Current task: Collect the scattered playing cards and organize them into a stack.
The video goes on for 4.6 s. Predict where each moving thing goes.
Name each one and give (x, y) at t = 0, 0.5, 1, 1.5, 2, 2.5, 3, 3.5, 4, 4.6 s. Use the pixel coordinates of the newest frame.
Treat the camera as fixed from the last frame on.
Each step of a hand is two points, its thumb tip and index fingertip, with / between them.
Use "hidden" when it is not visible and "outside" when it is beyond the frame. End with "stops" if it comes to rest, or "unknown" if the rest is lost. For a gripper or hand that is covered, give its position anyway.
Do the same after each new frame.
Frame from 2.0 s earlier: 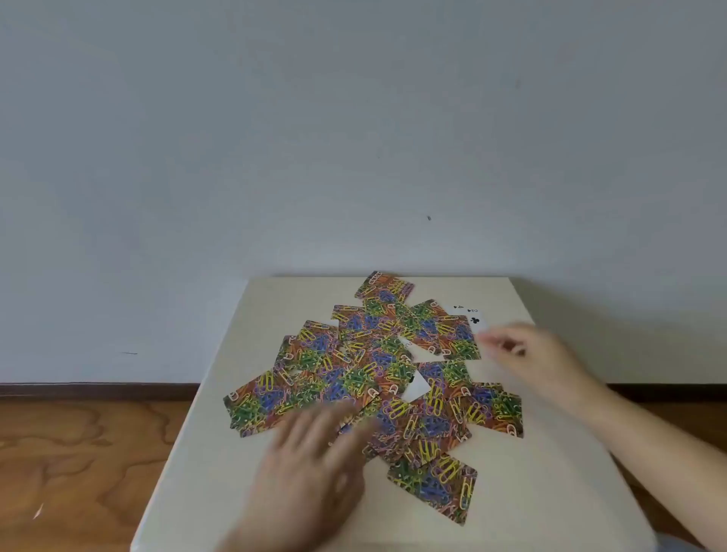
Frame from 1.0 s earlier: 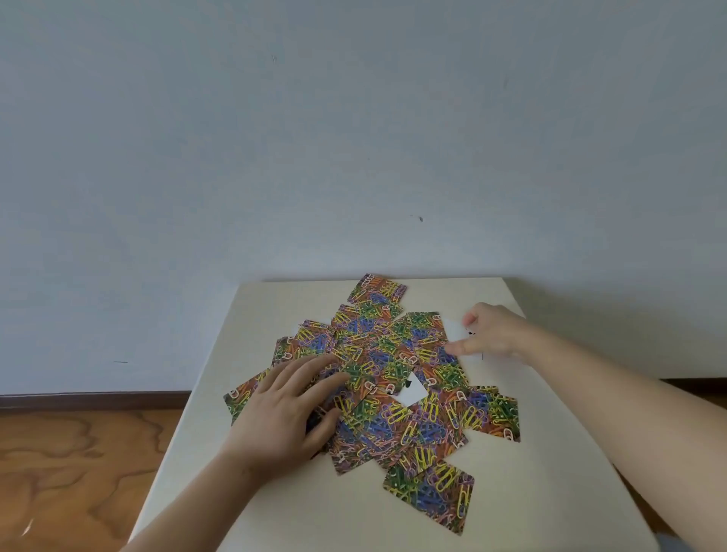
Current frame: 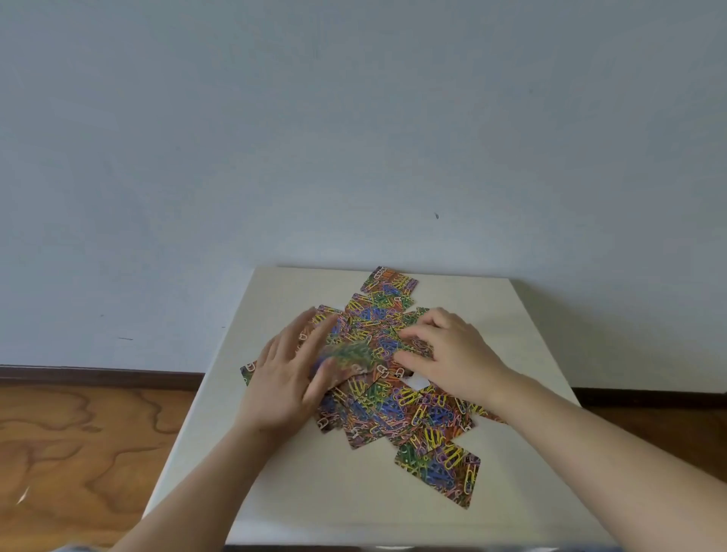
spade playing card: (417, 381) (427, 369) (433, 375) (435, 370) (431, 375) (427, 374) (435, 378) (419, 354) hidden hidden
left hand: (331, 355)/(332, 315) (335, 370)/(342, 341) (323, 358)/(328, 329) (368, 386)/(357, 369) (347, 331)/(348, 338) (404, 440)/(420, 407) (392, 450)/(405, 424) (346, 338)/(348, 321) (344, 331)/(340, 306) (349, 299)/(345, 289)
right hand: (394, 353)/(397, 333) (411, 373)/(443, 356) (435, 384)/(455, 364) (417, 385)/(460, 360) (410, 382)/(441, 341) (412, 392)/(423, 348) (430, 402)/(432, 360) (429, 363)/(431, 352) (383, 368)/(374, 340) (386, 372)/(378, 348)

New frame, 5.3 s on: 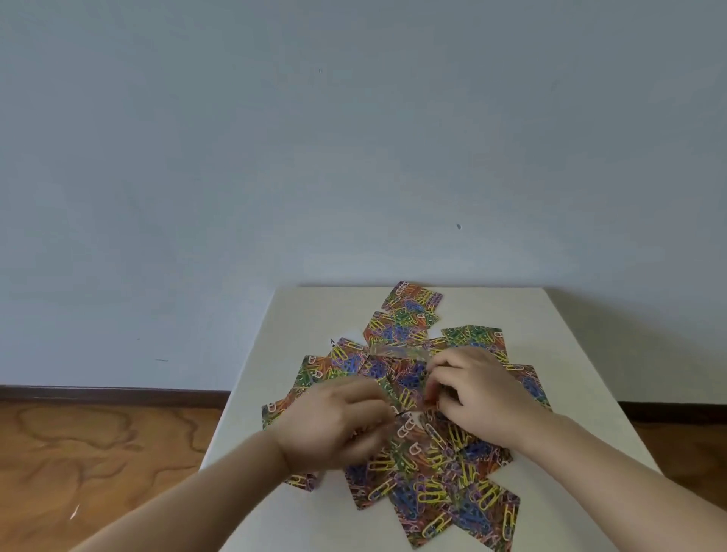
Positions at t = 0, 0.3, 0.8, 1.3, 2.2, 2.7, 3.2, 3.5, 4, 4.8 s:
deck of playing cards: (409, 412) (407, 407) (408, 406) (407, 415) (414, 419) (415, 422) (412, 424) (426, 422) (405, 427) (383, 381)
ace of spades card: hidden hidden (327, 338) (271, 340) hidden hidden hidden hidden hidden hidden
diamond playing card: hidden hidden hidden hidden (465, 356) (462, 358) (437, 379) hidden hidden hidden
left hand: (391, 417)/(388, 417) (342, 323)/(335, 311) (317, 314)/(301, 310) (261, 332)/(237, 327) (411, 392)/(412, 361) (367, 351)/(377, 346) (307, 364)/(304, 351) (349, 356)/(350, 347) (417, 401)/(396, 367) (422, 432)/(391, 346)
right hand: (433, 392)/(425, 396) (400, 385)/(388, 360) (390, 411)/(378, 372) (397, 371)/(382, 374) (476, 345)/(495, 375) (436, 368)/(469, 339) (469, 370)/(444, 378) (508, 383)/(508, 372) (426, 351)/(418, 378) (393, 343)/(379, 326)

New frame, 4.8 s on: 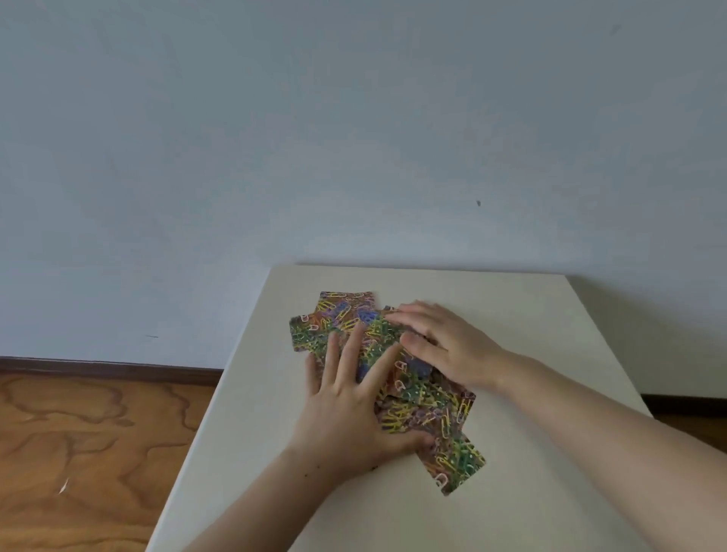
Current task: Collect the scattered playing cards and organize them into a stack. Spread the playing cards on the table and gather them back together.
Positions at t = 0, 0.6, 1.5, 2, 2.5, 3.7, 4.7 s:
deck of playing cards: (389, 376) (398, 390) (429, 418) (430, 419) (424, 421) (439, 439) (432, 329)
left hand: (433, 436)/(399, 337) (361, 303)/(349, 285) (483, 528)/(439, 392) (484, 520)/(430, 411) (478, 517)/(419, 416) (410, 448)/(414, 389) (423, 344)/(421, 324)
right hand: (402, 333)/(385, 313) (418, 516)/(428, 385) (396, 371)/(413, 323) (424, 424)/(428, 388) (419, 448)/(420, 403) (438, 422)/(420, 423) (444, 351)/(417, 371)

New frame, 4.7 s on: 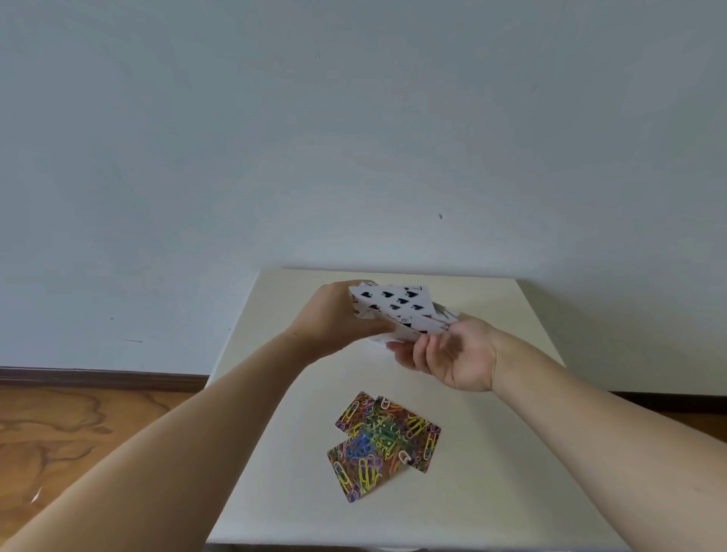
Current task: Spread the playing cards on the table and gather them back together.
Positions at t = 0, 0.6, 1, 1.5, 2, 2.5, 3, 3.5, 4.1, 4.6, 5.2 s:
deck of playing cards: (400, 313) (375, 311) (376, 318) (367, 329) (370, 345) (365, 340) (355, 346) (362, 351) (366, 357) (386, 355) (397, 344)
spade playing card: hidden hidden (492, 382) (492, 382) (492, 382) (487, 390) (502, 427) (457, 338) (383, 367) hidden hidden
left hand: (392, 325)/(390, 308) (366, 329)/(362, 309) (369, 330)/(365, 309) (362, 341)/(360, 318) (369, 354)/(356, 326) (354, 355)/(342, 323) (347, 357)/(330, 324) (353, 363)/(336, 330) (365, 370)/(347, 335) (385, 368)/(368, 326) (424, 348)/(383, 289)
right hand: (410, 332)/(388, 348) (393, 465)/(350, 389) (399, 450)/(395, 396) (425, 339)/(393, 314) (351, 403)/(363, 339) (457, 410)/(464, 362) (468, 412)/(482, 382) (429, 323)/(436, 322) (382, 364)/(382, 320) (394, 370)/(402, 325) (389, 366)/(397, 324)

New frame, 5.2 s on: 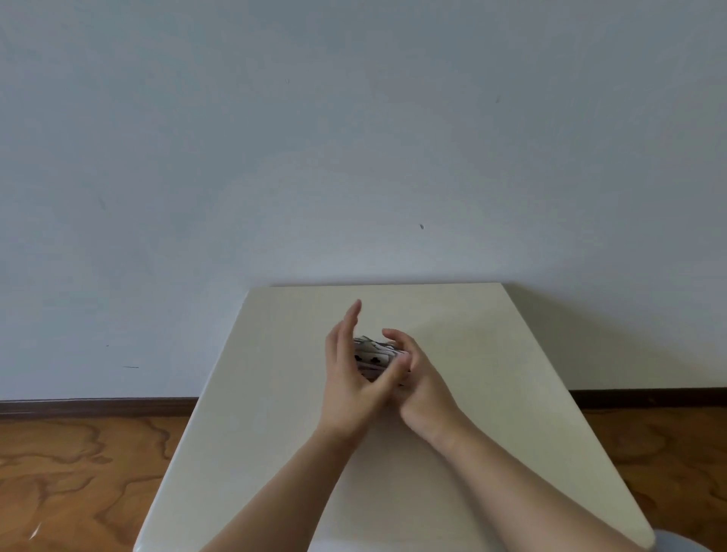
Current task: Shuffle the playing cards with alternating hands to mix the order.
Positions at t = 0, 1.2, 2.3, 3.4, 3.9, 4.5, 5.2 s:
deck of playing cards: (379, 356) (373, 361) (377, 362) (380, 369) (385, 370) (368, 353) (323, 377)
left hand: (404, 358)/(362, 302) (347, 314)/(348, 319) (355, 333)/(367, 333) (361, 332)/(370, 333) (371, 334)/(378, 312) (384, 335)/(352, 311) (325, 342)/(324, 306)
right hand: (374, 378)/(381, 335) (379, 375)/(377, 341) (384, 329)/(383, 337) (396, 335)/(388, 330) (375, 369)/(374, 330) (362, 365)/(373, 321) (333, 425)/(386, 403)

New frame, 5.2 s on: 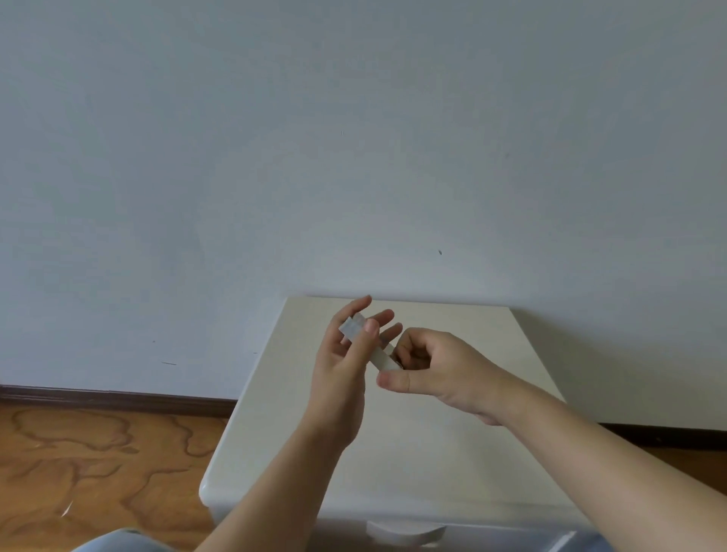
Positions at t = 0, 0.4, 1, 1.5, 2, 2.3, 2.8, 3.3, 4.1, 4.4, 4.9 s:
deck of playing cards: (370, 345) (392, 335) (362, 326) (356, 346) (334, 325) (375, 336) (370, 344) (383, 348) (420, 385) (411, 391) (397, 383)
left hand: (376, 317)/(370, 298) (286, 310)/(296, 313) (307, 301)/(334, 299) (334, 304)/(357, 302) (319, 300)/(338, 289) (378, 309)/(381, 297) (395, 371)/(365, 281) (401, 373)/(382, 293) (394, 393)/(394, 380) (399, 449)/(386, 409) (393, 445)/(387, 378)
right hand: (377, 379)/(415, 368) (394, 369)/(406, 337) (376, 341)/(384, 314) (349, 345)/(363, 332) (328, 325)/(330, 328) (410, 299)/(388, 316) (365, 332)/(365, 354) (378, 343)/(370, 357) (434, 346)/(403, 374) (430, 348)/(404, 377) (411, 337)/(392, 359)

